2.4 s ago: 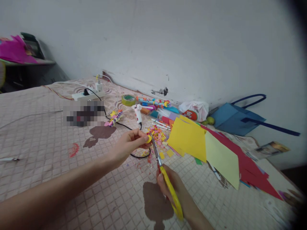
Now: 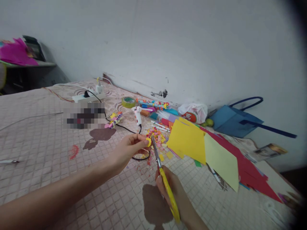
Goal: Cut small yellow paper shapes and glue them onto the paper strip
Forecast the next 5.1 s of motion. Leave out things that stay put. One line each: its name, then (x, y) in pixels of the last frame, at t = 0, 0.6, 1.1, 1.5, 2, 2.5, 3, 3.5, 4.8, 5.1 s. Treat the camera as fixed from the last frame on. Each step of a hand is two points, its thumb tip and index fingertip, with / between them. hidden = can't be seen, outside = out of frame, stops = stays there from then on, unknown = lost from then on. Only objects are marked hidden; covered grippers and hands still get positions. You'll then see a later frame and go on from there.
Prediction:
yellow and red handled scissors: (164, 178) (162, 178) (163, 179) (162, 179) (163, 178) (163, 178) (163, 178) (163, 179) (168, 169) (175, 165)
small yellow paper piece: (149, 142) (148, 142) (149, 143) (148, 143) (148, 142) (148, 142) (148, 143) (148, 143) (151, 147) (156, 164)
left hand: (150, 141)/(148, 144) (149, 142)/(147, 144) (149, 142)/(148, 144) (149, 142)/(147, 145) (149, 141)/(148, 144) (149, 141)/(147, 144) (149, 142)/(147, 145) (149, 142)/(147, 145) (152, 145)/(149, 149) (159, 163)/(157, 165)
right hand: (155, 174)/(157, 182) (153, 177)/(158, 183) (153, 177)/(159, 182) (153, 176)/(158, 182) (154, 176)/(156, 180) (154, 177)/(156, 181) (154, 177)/(158, 182) (153, 176)/(158, 182) (160, 166)/(161, 178) (161, 167)/(164, 170)

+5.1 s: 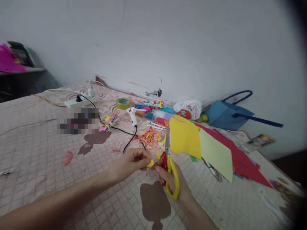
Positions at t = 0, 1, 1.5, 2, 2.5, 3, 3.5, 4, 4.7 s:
yellow and red handled scissors: (169, 163) (171, 162) (169, 162) (168, 164) (161, 172) (159, 175) stops
small yellow paper piece: (151, 164) (153, 166) (151, 164) (152, 166) (142, 142) stops
left hand: (153, 162)/(152, 164) (155, 169)/(149, 172) (155, 166)/(148, 168) (156, 167)/(149, 170) (143, 142)/(141, 146) stops
right hand: (156, 166)/(160, 169) (158, 165)/(161, 166) (156, 166)/(160, 166) (155, 167)/(159, 168) (152, 171)/(156, 178) (149, 175)/(154, 180) stops

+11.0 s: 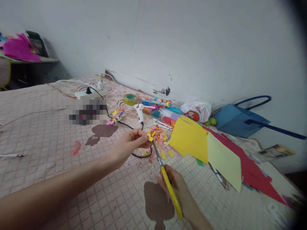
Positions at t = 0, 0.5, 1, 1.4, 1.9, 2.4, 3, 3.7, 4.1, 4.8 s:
yellow and red handled scissors: (166, 176) (166, 176) (166, 176) (165, 175) (165, 175) (166, 175) (165, 175) (165, 176) (167, 175) (172, 164)
small yellow paper piece: (150, 137) (150, 138) (150, 138) (148, 137) (148, 138) (148, 138) (147, 137) (147, 137) (146, 137) (155, 156)
left hand: (150, 137)/(148, 140) (151, 138)/(148, 141) (150, 138)/(148, 140) (149, 136)/(148, 139) (150, 136)/(147, 140) (150, 136)/(147, 140) (149, 134)/(146, 137) (149, 135)/(146, 139) (149, 135)/(145, 138) (156, 155)/(155, 155)
right hand: (155, 175)/(162, 181) (155, 174)/(161, 180) (154, 175)/(162, 181) (155, 174)/(162, 181) (155, 176)/(162, 182) (156, 174)/(163, 181) (155, 174)/(162, 182) (153, 176)/(163, 183) (157, 172)/(162, 182) (164, 166)/(164, 174)

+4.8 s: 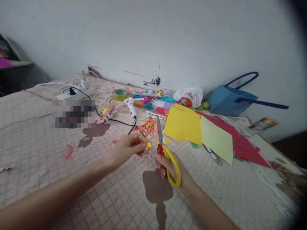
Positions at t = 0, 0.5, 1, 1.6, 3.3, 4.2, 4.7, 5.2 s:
yellow and red handled scissors: (166, 151) (171, 148) (169, 147) (166, 151) (167, 161) (167, 160) (170, 149) (165, 149)
small yellow paper piece: (148, 146) (154, 154) (155, 160) (150, 150) (142, 136) (141, 136) (150, 147) (152, 149)
left hand: (149, 146)/(148, 146) (154, 155)/(150, 150) (157, 160)/(152, 156) (153, 149)/(150, 151) (143, 134)/(140, 137) (143, 135)/(140, 137) (152, 146)/(148, 149) (152, 151)/(149, 154)
right hand: (157, 154)/(159, 162) (158, 153)/(160, 151) (158, 152)/(161, 152) (153, 156)/(158, 155) (159, 161)/(165, 169) (159, 160)/(164, 168) (155, 153)/(161, 152) (151, 152)/(159, 150)

